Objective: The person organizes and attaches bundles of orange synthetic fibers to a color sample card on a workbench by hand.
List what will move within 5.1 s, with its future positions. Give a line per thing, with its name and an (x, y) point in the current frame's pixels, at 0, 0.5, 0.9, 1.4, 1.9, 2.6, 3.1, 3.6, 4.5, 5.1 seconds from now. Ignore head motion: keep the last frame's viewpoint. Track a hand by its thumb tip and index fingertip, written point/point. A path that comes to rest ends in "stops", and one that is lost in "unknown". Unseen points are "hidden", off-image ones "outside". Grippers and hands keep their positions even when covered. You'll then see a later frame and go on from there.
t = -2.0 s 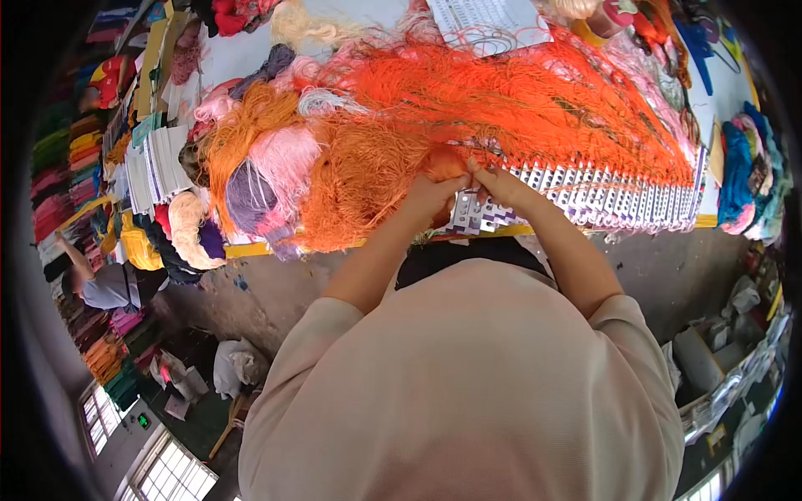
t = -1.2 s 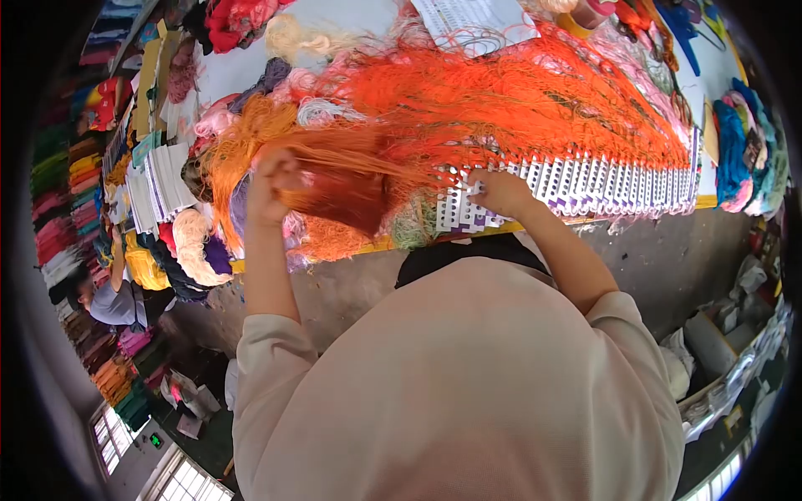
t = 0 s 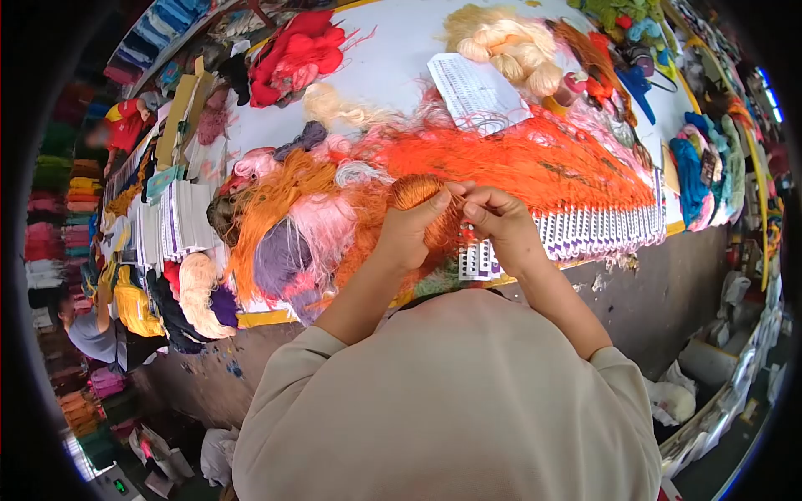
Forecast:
bundle of dark orange fibers: (411, 215) (442, 205) (386, 220) (421, 232) (429, 228) (432, 230) (374, 224) (425, 216) (417, 222) (445, 214)
left hand: (448, 196)/(461, 189) (480, 195)/(491, 192) (293, 187)/(308, 181) (490, 234)/(485, 239) (501, 230)/(500, 234) (504, 248)/(501, 245) (299, 190)/(305, 186) (429, 182)/(452, 173) (453, 198)/(476, 193) (491, 188)/(510, 185)
right hand: (468, 210)/(468, 212) (508, 198)/(505, 197) (691, 236)/(692, 235) (507, 227)/(507, 228) (506, 228)/(508, 228) (503, 240)/(498, 231) (502, 241)/(501, 230) (483, 188)/(478, 181) (487, 208)/(485, 210) (507, 205)/(504, 206)

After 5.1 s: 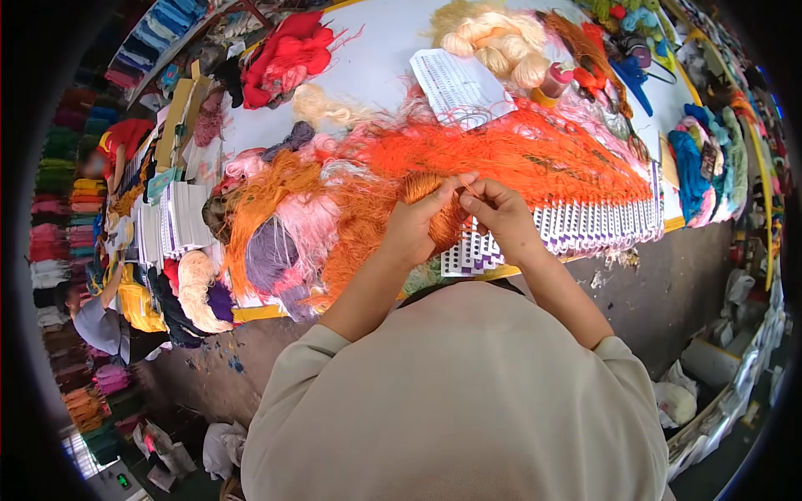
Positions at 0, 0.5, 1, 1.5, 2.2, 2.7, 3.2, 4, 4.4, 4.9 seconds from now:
bundle of dark orange fibers: (401, 210) (410, 208) (416, 196) (373, 221) (414, 222) (417, 217) (415, 220) (397, 207) (427, 198) (425, 207)
white perforated sample card: hidden hidden hidden hidden (492, 231) (491, 230) (494, 242) (477, 241) hidden hidden
left hand: (446, 183)/(469, 178) (468, 183)/(477, 176) (449, 175)/(462, 175) (311, 192)/(325, 183) (488, 224)/(486, 228) (486, 218)/(485, 222) (494, 231)/(496, 231) (367, 174)/(378, 170) (469, 171)/(493, 166) (478, 180)/(504, 178)
right hand: (466, 199)/(464, 201) (495, 186)/(493, 191) (513, 183)/(509, 190) (699, 217)/(697, 215) (497, 218)/(498, 218) (497, 219)/(499, 219) (490, 222)/(491, 226) (492, 232)/(495, 220) (487, 195)/(487, 190) (494, 203)/(494, 202)

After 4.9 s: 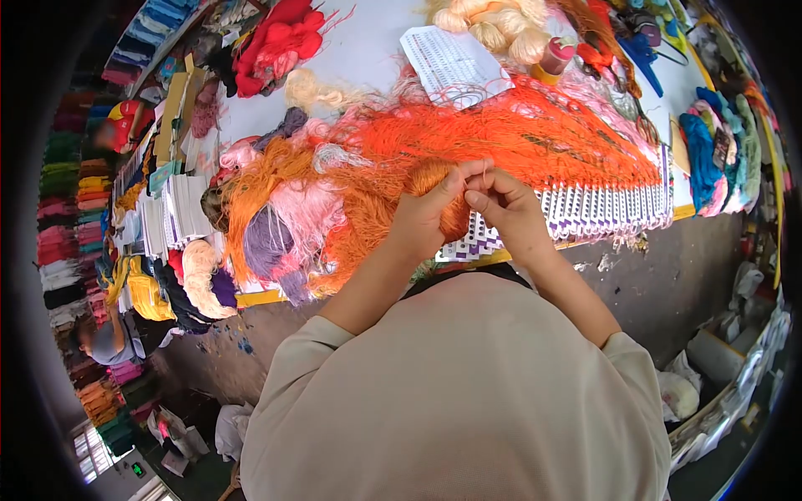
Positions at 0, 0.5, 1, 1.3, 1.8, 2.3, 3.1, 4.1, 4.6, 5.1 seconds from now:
bundle of dark orange fibers: (396, 200) (405, 205) (396, 199) (377, 213) (412, 212) (416, 207) (418, 206) (413, 208) (418, 204) (419, 202)
left hand: (452, 170)/(484, 166) (470, 183)/(485, 179) (326, 169)/(337, 170) (356, 181)/(368, 174) (493, 210)/(488, 218) (495, 206)/(494, 210) (490, 203)/(499, 199) (501, 211)/(498, 208) (502, 204)/(498, 205) (498, 197)/(500, 201)
right hand: (473, 194)/(473, 192) (497, 190)/(495, 192) (659, 181)/(656, 184) (690, 200)/(684, 194) (502, 202)/(502, 202) (501, 202)/(503, 200) (498, 209)/(499, 205) (496, 197)/(494, 206) (506, 186)/(499, 207) (499, 197)/(496, 207)

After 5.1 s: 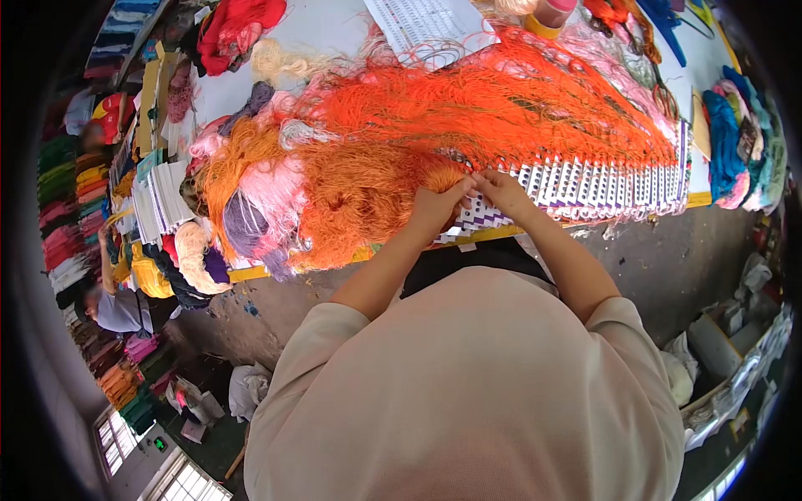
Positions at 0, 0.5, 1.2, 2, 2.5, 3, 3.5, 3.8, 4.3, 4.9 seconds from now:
bundle of dark orange fibers: (373, 190) (369, 192) (369, 190) (370, 189) (363, 194) (359, 194) (357, 191) (360, 188) (370, 187) (341, 190)
white perforated sample card: (477, 208) (474, 210) (474, 209) (469, 203) (469, 203) (465, 201) (461, 200) (463, 201) (470, 209) (459, 209)
left hand: (468, 181)/(472, 184) (466, 182)/(471, 182) (461, 177)/(465, 178) (457, 177)/(464, 174) (434, 171)/(441, 173) (422, 167)/(428, 171) (407, 165)/(417, 168) (432, 174)/(446, 163) (466, 198)/(472, 195) (308, 167)/(315, 169)
right hand: (474, 177)/(474, 186) (475, 185)/(475, 184) (472, 189)/(474, 186) (473, 176)/(468, 180) (484, 173)/(480, 176) (482, 187)/(480, 185) (479, 186)/(477, 182) (472, 183)/(471, 175) (461, 186)/(460, 172) (468, 195)/(471, 180)

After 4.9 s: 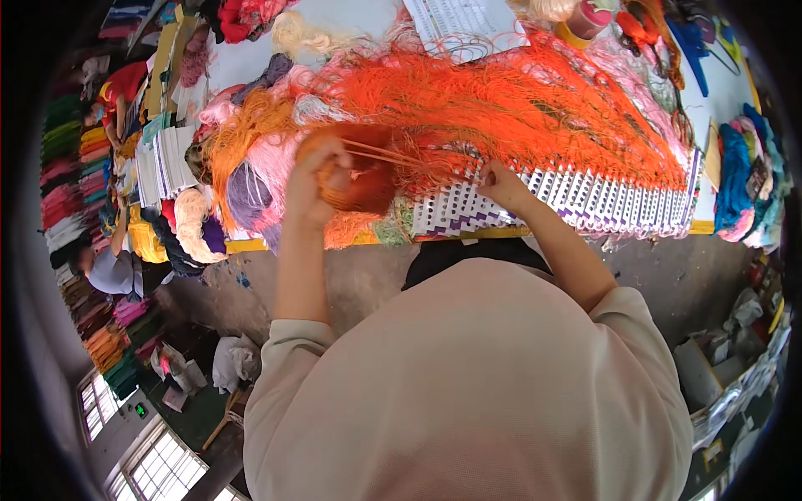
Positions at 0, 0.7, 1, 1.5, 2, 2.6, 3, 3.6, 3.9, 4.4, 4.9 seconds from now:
bundle of dark orange fibers: (356, 173) (307, 211) (314, 210) (305, 201) (310, 201) (322, 203) (340, 201) (329, 174) (365, 177) (391, 171) (392, 167)
left hand: (325, 146)/(332, 149) (354, 188)/(395, 169) (360, 184)/(411, 170) (370, 189)/(397, 178) (379, 188)/(406, 178) (396, 188)/(416, 180) (421, 182)/(438, 180) (239, 149)/(255, 138) (427, 164)/(436, 167) (491, 179)/(487, 189) (485, 176)/(484, 179)
right hand: (479, 191)/(483, 177) (428, 195)/(429, 193) (395, 212)/(397, 208) (401, 206)/(399, 203) (404, 203)/(404, 202) (418, 206)/(417, 203) (443, 202)/(440, 204) (719, 256)/(717, 259) (587, 174)/(585, 173) (500, 177)/(502, 177) (504, 180)/(504, 179)

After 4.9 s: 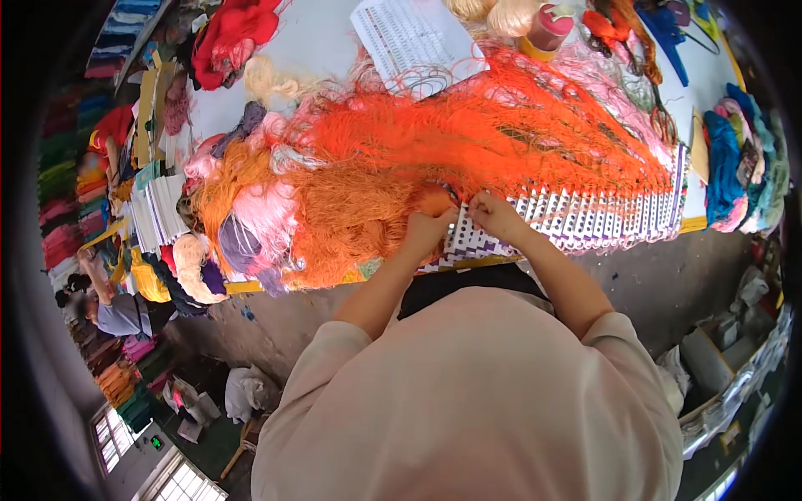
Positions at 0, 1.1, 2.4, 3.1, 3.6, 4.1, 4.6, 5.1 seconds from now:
bundle of dark orange fibers: (363, 215) (326, 216) (294, 313) (307, 300) (306, 249) (371, 224) stops
left hand: (455, 213)/(455, 216) (253, 194)/(261, 188) (331, 310)/(360, 291) (308, 278)/(341, 269) (223, 229)/(241, 209) (472, 222)/(468, 226) (474, 216)/(474, 220) (474, 214)/(475, 220)
right hand: (473, 215)/(474, 214) (466, 228)/(472, 215) (363, 320)/(365, 316) (371, 320)/(371, 323) (728, 284)/(725, 288) (493, 213)/(494, 211) (485, 214)/(487, 210) (483, 216)/(487, 215)

